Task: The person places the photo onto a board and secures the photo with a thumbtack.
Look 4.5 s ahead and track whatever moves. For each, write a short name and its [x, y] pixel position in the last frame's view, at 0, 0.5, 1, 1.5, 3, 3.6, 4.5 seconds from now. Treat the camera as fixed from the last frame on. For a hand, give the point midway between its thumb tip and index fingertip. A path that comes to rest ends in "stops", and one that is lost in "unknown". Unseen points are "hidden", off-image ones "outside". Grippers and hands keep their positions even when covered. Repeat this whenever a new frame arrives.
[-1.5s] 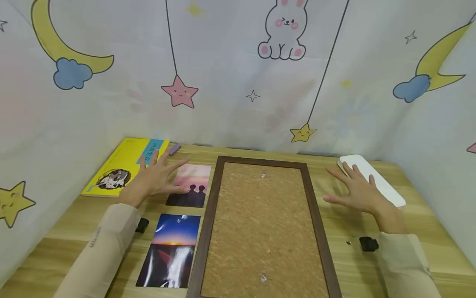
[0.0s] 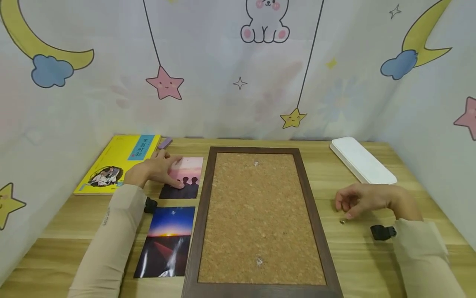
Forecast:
pink photo with silhouettes: [183, 178] [183, 178] [176, 177] [180, 164] [241, 171] [256, 175] [257, 181]
small metal thumbtack: [347, 219] [347, 219] hidden hidden [265, 138] [257, 150] [253, 161]
left hand: [181, 170] [175, 169] [167, 158] [168, 140] [227, 145] [239, 154] [243, 161]
right hand: [336, 212] [343, 218] [346, 223] [330, 191] [261, 140] [254, 151] [251, 163]

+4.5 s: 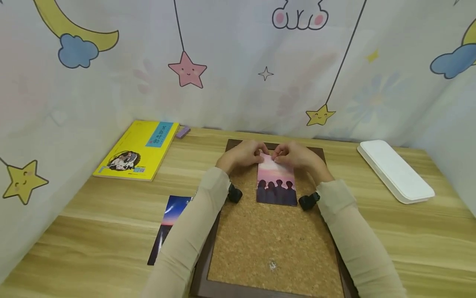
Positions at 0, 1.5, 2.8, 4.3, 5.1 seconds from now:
blue sunset photo: [169, 220] [169, 220] [169, 220] [164, 254] [205, 238]
left hand: [262, 157] [258, 163] [235, 185] [165, 208] [200, 194]
right hand: [270, 160] [280, 166] [308, 192] [359, 233] [321, 213]

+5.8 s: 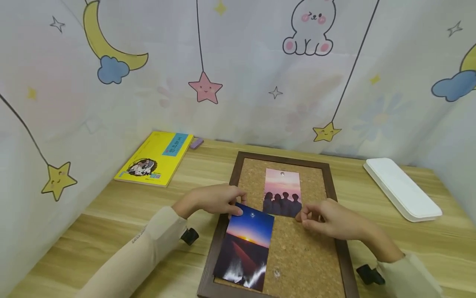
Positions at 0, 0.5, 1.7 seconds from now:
blue sunset photo: [245, 246] [275, 250] [281, 253]
left hand: [240, 210] [261, 215] [264, 219]
right hand: [297, 222] [292, 218] [274, 218]

